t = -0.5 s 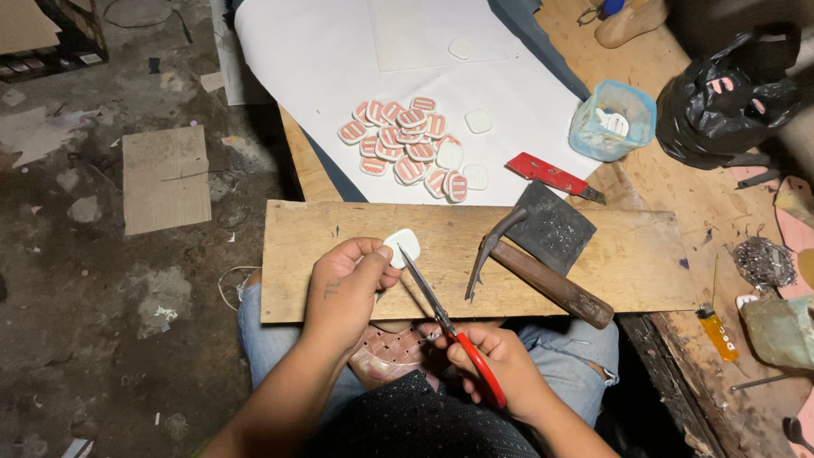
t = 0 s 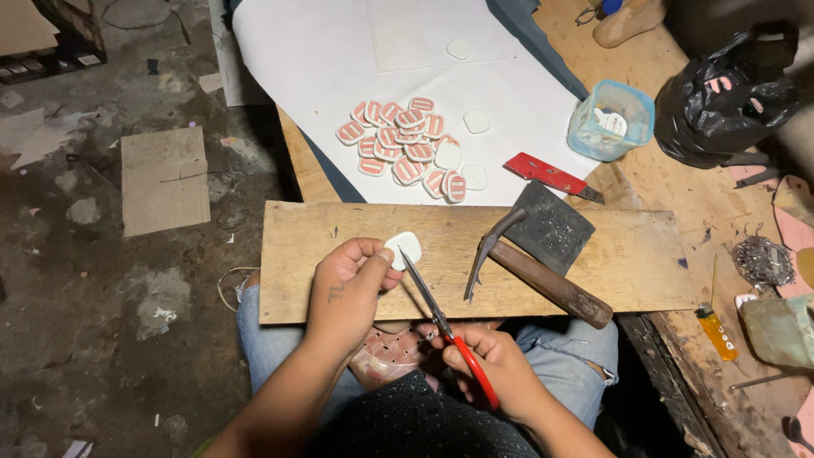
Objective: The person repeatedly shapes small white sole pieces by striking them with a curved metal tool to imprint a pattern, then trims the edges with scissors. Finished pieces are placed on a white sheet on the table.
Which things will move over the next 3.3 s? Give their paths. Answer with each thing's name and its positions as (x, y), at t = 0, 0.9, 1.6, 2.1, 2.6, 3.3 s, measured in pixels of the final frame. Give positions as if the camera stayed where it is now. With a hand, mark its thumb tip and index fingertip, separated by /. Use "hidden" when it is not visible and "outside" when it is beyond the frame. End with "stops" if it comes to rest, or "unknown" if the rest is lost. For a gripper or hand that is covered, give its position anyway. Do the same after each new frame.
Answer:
right hand: (447, 352)/(433, 344) (445, 355)/(427, 345) (447, 354)/(433, 353) (453, 351)/(452, 367) (468, 354)/(447, 359) (461, 359)/(450, 359)

